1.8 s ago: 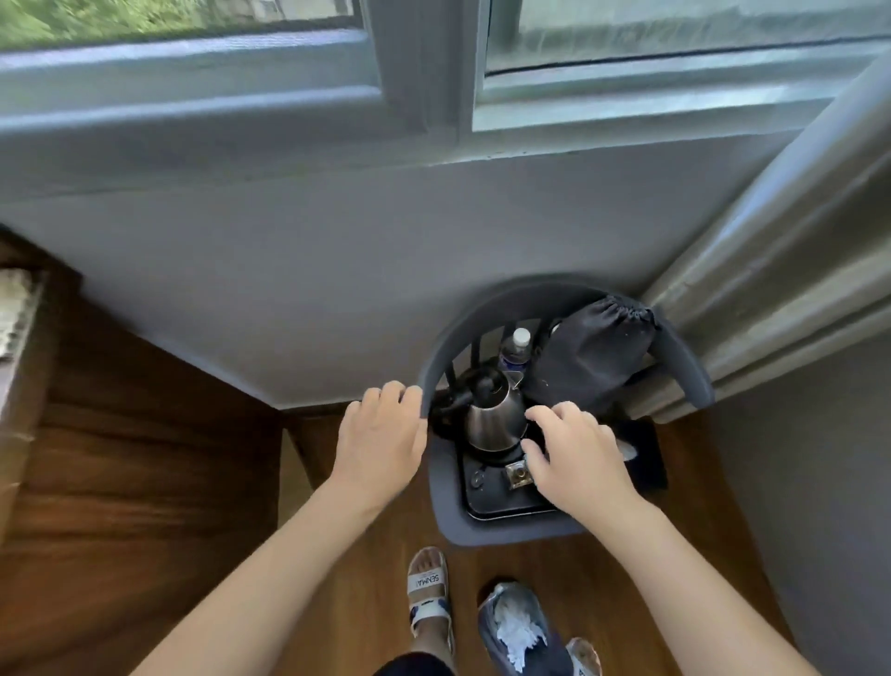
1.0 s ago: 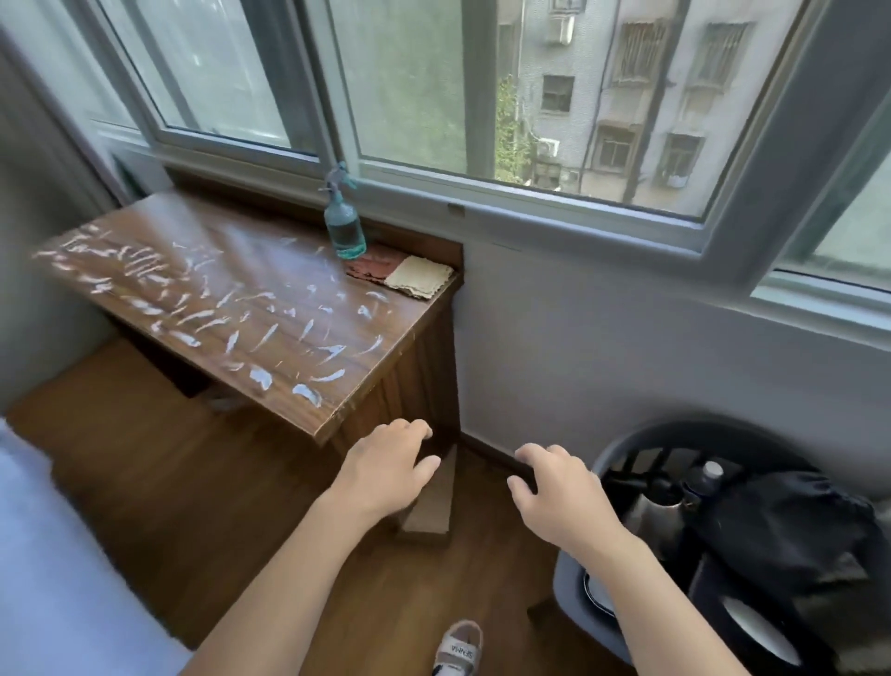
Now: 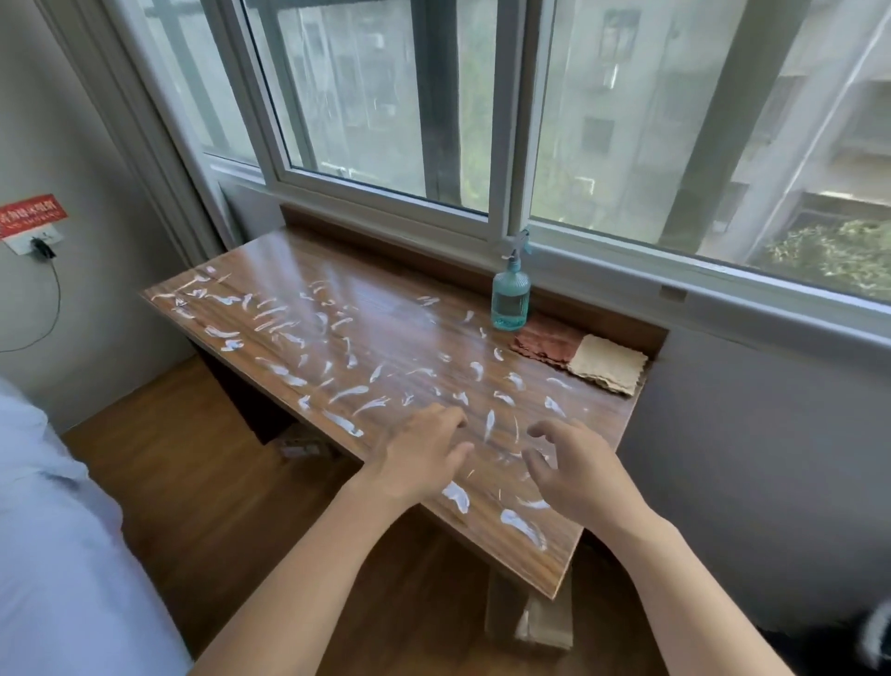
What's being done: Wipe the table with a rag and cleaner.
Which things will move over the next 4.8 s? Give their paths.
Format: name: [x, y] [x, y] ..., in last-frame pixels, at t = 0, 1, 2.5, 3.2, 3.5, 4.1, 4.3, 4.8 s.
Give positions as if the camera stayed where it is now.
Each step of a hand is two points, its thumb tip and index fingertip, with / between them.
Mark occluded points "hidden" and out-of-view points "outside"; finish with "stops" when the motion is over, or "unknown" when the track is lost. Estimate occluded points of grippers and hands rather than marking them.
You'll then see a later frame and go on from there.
teal spray bottle: [511, 293] [512, 293] [405, 405] [450, 464] [449, 461] [444, 421] [435, 408] [441, 407]
beige rag: [608, 364] [608, 364] [595, 369] [627, 388] [637, 385] [605, 390] [599, 378] [582, 383]
left hand: [470, 438]/[463, 417] [519, 273]/[503, 248] [437, 349]/[434, 354] [488, 414]/[482, 405] [490, 411]/[479, 401] [472, 368]/[481, 356] [455, 356]/[464, 346] [457, 353]/[463, 342]
right hand: [527, 450]/[525, 428] [519, 355]/[525, 353] [585, 372]/[596, 352] [624, 383]/[627, 371] [631, 376]/[638, 367] [598, 381]/[608, 373] [593, 377]/[599, 372] [579, 387]/[582, 375]

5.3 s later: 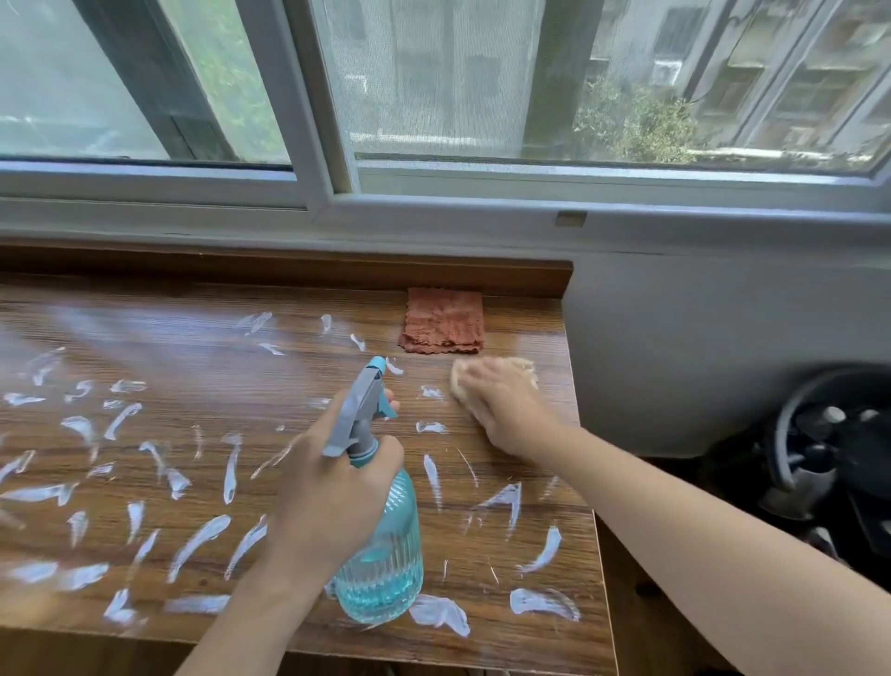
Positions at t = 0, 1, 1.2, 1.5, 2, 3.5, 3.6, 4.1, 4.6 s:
teal spray bottle: [380, 524] [354, 587] [370, 616] [426, 651] outside outside outside outside outside
beige rag: [476, 379] [535, 406] [535, 405] [531, 378] [532, 386] [545, 509] [550, 505] [529, 428] [491, 518]
left hand: [378, 443]/[372, 448] [394, 489]/[402, 483] [434, 524]/[426, 514] [476, 553]/[468, 541] [479, 595]/[471, 582] [429, 597]/[425, 582] [427, 601]/[421, 594] [410, 634]/[404, 624] [404, 640]/[410, 622]
right hand: [470, 398]/[466, 394] [549, 420]/[535, 389] [548, 412]/[533, 384] [544, 382]/[531, 356] [536, 398]/[528, 373] [549, 526]/[543, 491] [554, 520]/[549, 492] [531, 426]/[530, 404] [489, 533]/[487, 516]

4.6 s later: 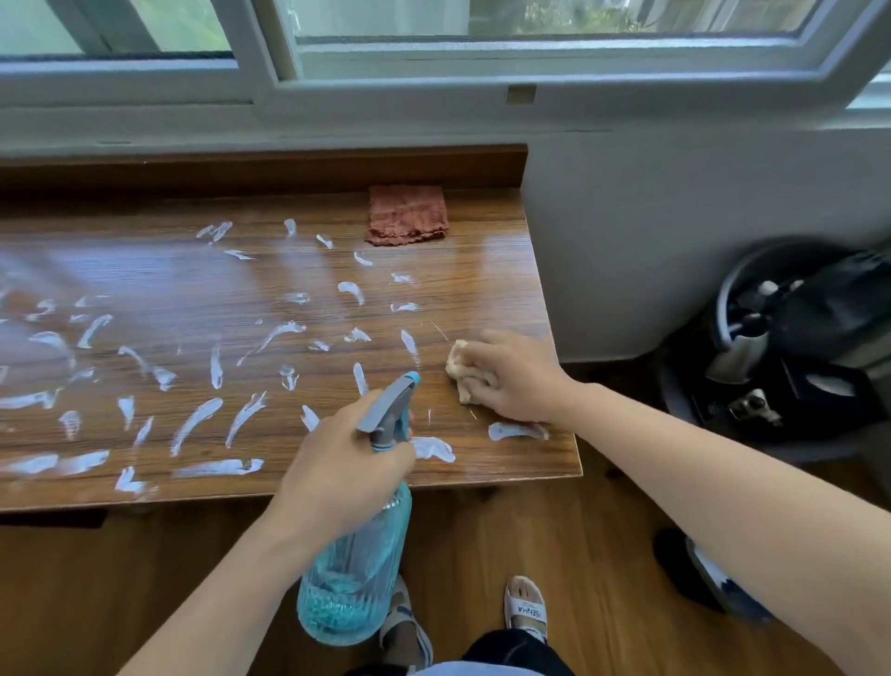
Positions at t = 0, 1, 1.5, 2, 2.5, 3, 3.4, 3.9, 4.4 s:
teal spray bottle: [361, 539] [383, 528] [391, 538] [394, 618] [394, 644] [365, 584] [356, 557] [321, 510] [282, 464]
beige rag: [466, 369] [486, 440] [497, 442] [481, 386] [499, 388] [471, 383] [487, 329] [474, 325] [495, 338]
left hand: [396, 445]/[400, 433] [409, 433]/[419, 421] [423, 443]/[429, 431] [437, 521]/[442, 504] [432, 535]/[435, 518] [383, 485]/[399, 462] [379, 461]/[393, 440] [350, 423]/[360, 406] [318, 382]/[334, 363]
right hand: [466, 381]/[463, 369] [484, 451]/[489, 439] [494, 458]/[499, 449] [490, 396]/[473, 381] [494, 394]/[496, 381] [470, 395]/[470, 384] [490, 335]/[490, 327] [476, 336]/[471, 328] [474, 335]/[483, 323]

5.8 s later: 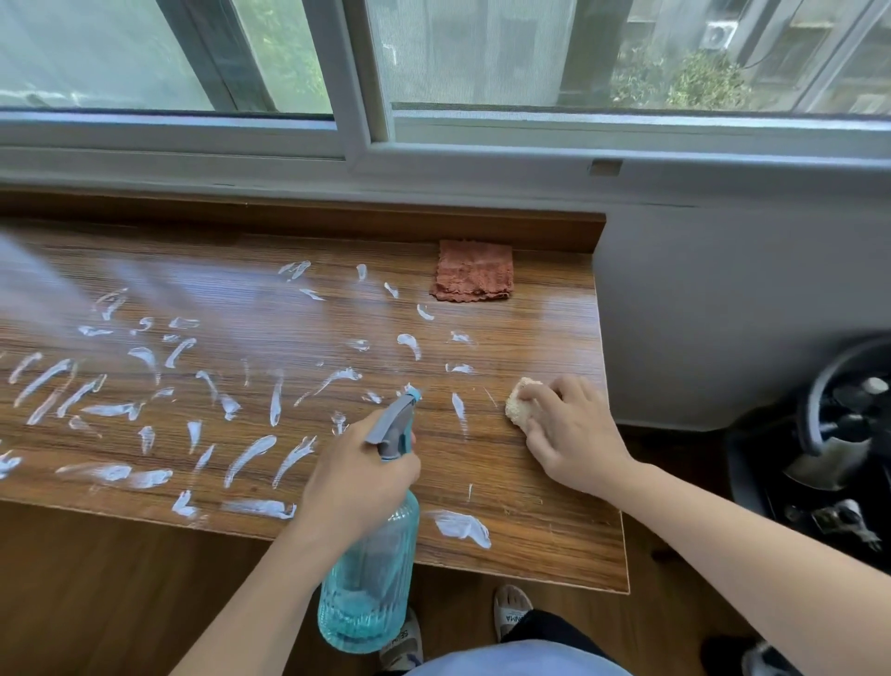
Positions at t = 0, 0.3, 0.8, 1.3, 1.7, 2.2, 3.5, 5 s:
teal spray bottle: [374, 549] [381, 546] [314, 485] [297, 481] [306, 490] [310, 499] [277, 518] outside
beige rag: [521, 403] [517, 345] [457, 386] [443, 356] [457, 313] [472, 328] [475, 372] [469, 473]
left hand: [403, 461]/[398, 457] [402, 459]/[409, 448] [343, 411]/[355, 395] [332, 410]/[345, 395] [339, 414]/[358, 395] [343, 424]/[354, 410] [335, 448]/[340, 439] [374, 614]/[386, 583]
right hand: [530, 420]/[526, 396] [521, 357]/[522, 344] [462, 402]/[458, 389] [445, 368]/[440, 357] [449, 315]/[451, 309] [468, 331]/[470, 323] [489, 398]/[471, 370] [479, 498]/[471, 465]

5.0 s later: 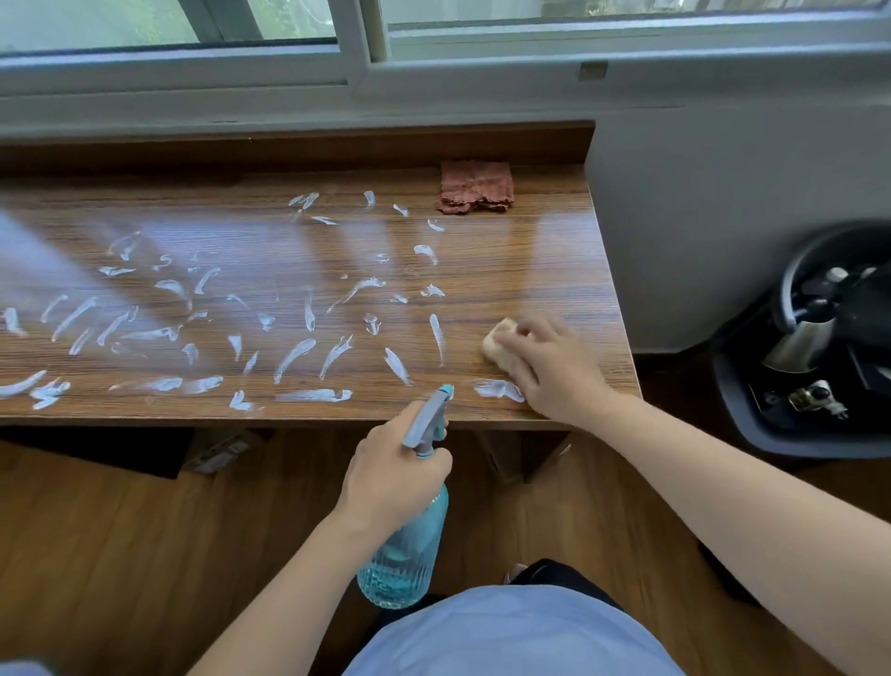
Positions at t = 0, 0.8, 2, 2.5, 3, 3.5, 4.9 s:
teal spray bottle: [411, 524] [391, 487] [397, 470] [399, 465] [392, 451] [393, 449] [367, 443]
beige rag: [498, 343] [501, 343] [535, 339] [506, 350] [516, 350] [527, 334] [553, 329]
left hand: [436, 448]/[443, 422] [420, 411]/[427, 395] [429, 399]/[439, 380] [434, 386]/[438, 376] [417, 383]/[431, 367] [416, 380]/[430, 366] [390, 375]/[403, 360]
right hand: [510, 360]/[499, 338] [514, 358]/[501, 340] [536, 347]/[538, 340] [510, 366]/[513, 355] [529, 371]/[516, 331] [522, 358]/[529, 324] [549, 335]/[551, 318]

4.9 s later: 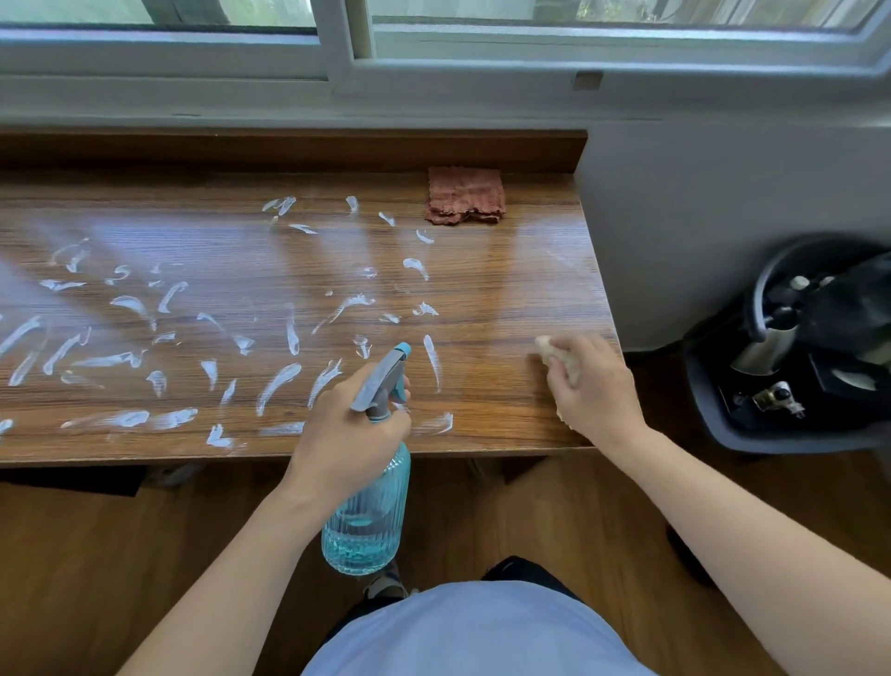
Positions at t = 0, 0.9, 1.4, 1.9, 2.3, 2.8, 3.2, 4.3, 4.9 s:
teal spray bottle: [370, 491] [377, 485] [321, 418] [346, 356] [324, 347] [276, 323] [282, 328] [283, 343] [284, 357]
beige rag: [554, 354] [495, 404] [480, 325] [481, 321] [479, 236] [411, 256] [407, 253] [427, 238] [430, 247]
left hand: [391, 413]/[406, 398] [401, 406]/[414, 392] [358, 339]/[341, 346] [377, 300]/[364, 296] [356, 278]/[340, 281] [313, 261]/[317, 255] [313, 261]/[313, 265] [315, 278]/[306, 276] [318, 286]/[319, 287]
right hand: [550, 360]/[551, 342] [501, 412]/[492, 392] [489, 340]/[484, 319] [491, 339]/[485, 314] [483, 239]/[485, 233] [417, 262]/[408, 255] [413, 251]/[412, 258] [424, 233]/[426, 237] [432, 239]/[432, 245]

